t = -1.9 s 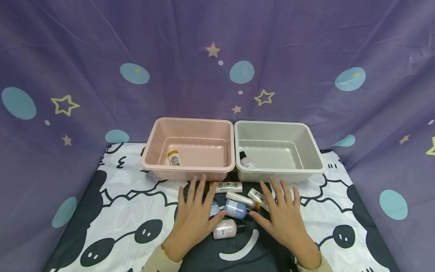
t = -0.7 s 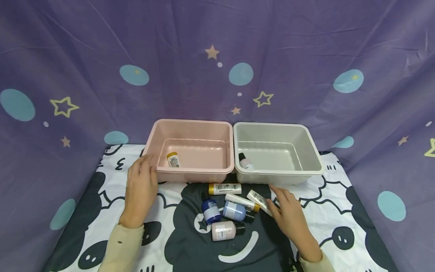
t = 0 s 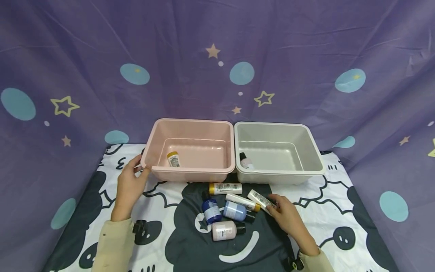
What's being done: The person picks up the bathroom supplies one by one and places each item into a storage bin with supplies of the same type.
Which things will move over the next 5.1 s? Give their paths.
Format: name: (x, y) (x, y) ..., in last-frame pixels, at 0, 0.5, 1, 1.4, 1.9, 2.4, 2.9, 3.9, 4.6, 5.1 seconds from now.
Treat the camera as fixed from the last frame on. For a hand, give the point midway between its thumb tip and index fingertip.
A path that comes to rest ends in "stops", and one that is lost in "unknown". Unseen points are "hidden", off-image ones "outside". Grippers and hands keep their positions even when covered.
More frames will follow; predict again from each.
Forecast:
white tube with yellow cap: (263, 202) (263, 201) (263, 202) (263, 202) (264, 203) (260, 186) (237, 142) (197, 133) (198, 146) (198, 146)
right hand: (263, 201) (262, 205) (261, 205) (264, 202) (269, 199) (267, 183) (243, 138) (198, 126) (209, 130) (240, 162)

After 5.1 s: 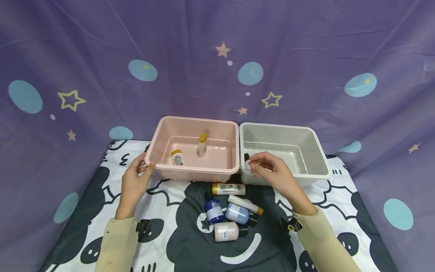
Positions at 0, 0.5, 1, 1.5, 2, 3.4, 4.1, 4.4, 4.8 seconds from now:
white tube with yellow cap: (245, 205) (245, 205) (245, 205) (246, 204) (246, 204) (253, 183) (224, 127) (205, 124) (202, 131)
right hand: (245, 163) (257, 192) (252, 204) (249, 206) (251, 201) (263, 179) (233, 121) (210, 116) (203, 123)

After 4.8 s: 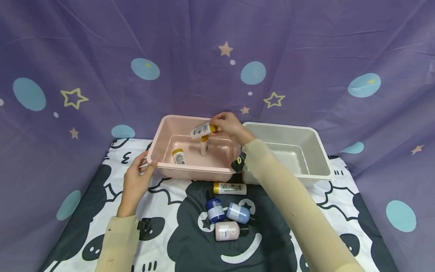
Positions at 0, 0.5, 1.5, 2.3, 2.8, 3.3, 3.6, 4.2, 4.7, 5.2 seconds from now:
white tube with yellow cap: (204, 131) (214, 160) stops
white tube with yellow cap: (230, 188) (230, 188) (230, 188) (230, 188) (230, 188) (230, 190) (230, 191) (231, 194) (238, 195) (250, 196)
right hand: (205, 122) (205, 122) (233, 150) (245, 185) (239, 189) (236, 191) (236, 193) (235, 194) (244, 194) (259, 193)

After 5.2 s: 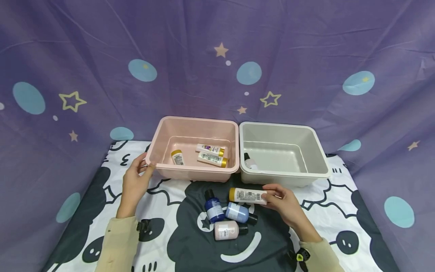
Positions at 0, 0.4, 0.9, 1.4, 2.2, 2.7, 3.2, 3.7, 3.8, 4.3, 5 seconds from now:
white tube with yellow cap: (248, 196) (251, 189) (244, 169) (225, 135) (205, 125) (205, 135) (186, 152) stops
left hand: (145, 157) (145, 157) (144, 157) (144, 157) (145, 157) (145, 157) (145, 157) (145, 157) (144, 157) (144, 157) (146, 167)
right hand: (258, 192) (262, 186) (255, 164) (237, 128) (210, 116) (208, 121) (215, 117) (227, 124) (229, 125) (248, 137) (276, 150)

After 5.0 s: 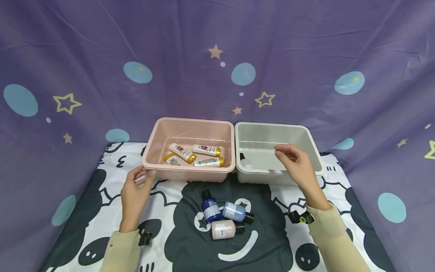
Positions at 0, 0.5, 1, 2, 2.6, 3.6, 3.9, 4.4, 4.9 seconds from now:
dark blue bottle with black cap: (211, 207) (211, 207) (211, 207) (211, 206) (212, 207) (220, 202) (230, 191) (252, 152) (271, 134)
left hand: (143, 168) (168, 183) (184, 194) (202, 202) (207, 202) (213, 195) (223, 185) (246, 148) (266, 129)
right hand: (270, 150) (287, 154) (303, 159) (319, 167) stops

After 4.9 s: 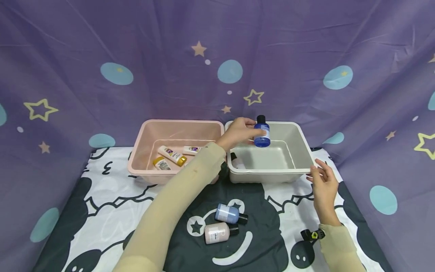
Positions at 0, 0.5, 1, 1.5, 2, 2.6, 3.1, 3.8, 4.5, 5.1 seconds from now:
dark blue bottle with black cap: (262, 133) (261, 134) (258, 150) (268, 165) stops
light blue bottle with black cap: (230, 215) (230, 215) (230, 215) (230, 215) (230, 215) (230, 215) (231, 214) (232, 215) (231, 211) (239, 200)
left hand: (256, 128) (257, 132) (252, 136) (258, 131) (237, 166) (220, 195) (218, 205) (219, 207) (218, 204) (224, 190)

